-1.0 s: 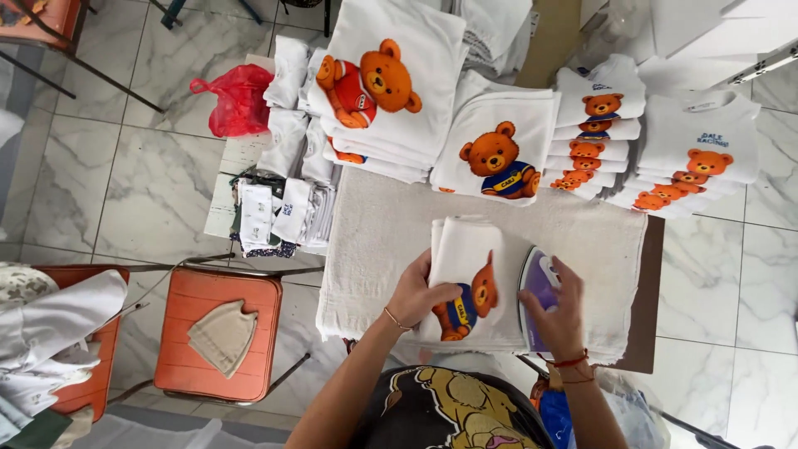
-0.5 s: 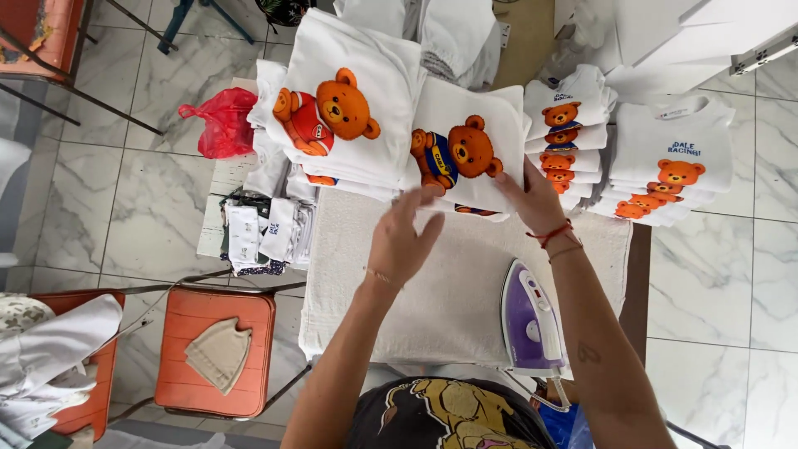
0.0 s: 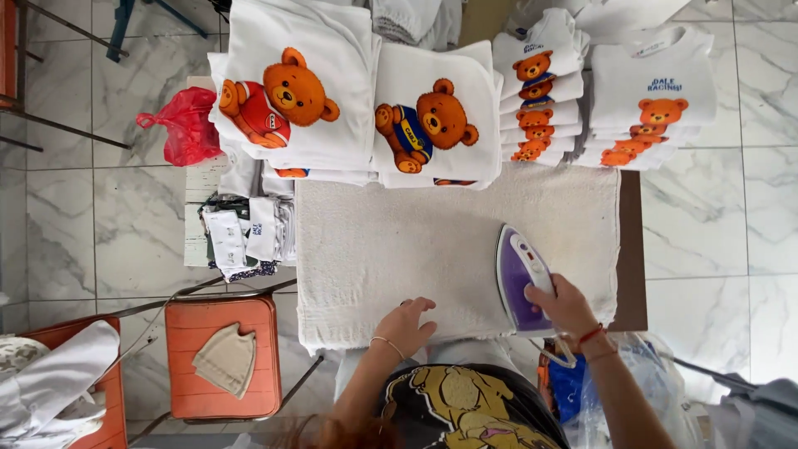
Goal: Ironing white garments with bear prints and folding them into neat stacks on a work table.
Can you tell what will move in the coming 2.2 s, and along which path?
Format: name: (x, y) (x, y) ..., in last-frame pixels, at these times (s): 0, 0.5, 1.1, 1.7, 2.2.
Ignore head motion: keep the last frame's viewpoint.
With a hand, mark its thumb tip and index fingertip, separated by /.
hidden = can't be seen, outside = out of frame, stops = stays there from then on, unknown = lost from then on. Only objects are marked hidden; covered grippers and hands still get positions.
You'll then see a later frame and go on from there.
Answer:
purple and white iron: (524, 282) (580, 255) (564, 255) stops
left hand: (433, 326)/(432, 308) (347, 391)/(351, 374) (438, 417)/(448, 404) (511, 380)/(522, 381) (510, 381)/(522, 396)
right hand: (523, 291)/(532, 291) (544, 260)/(574, 261) outside (483, 376)/(479, 384) (479, 381)/(476, 385)

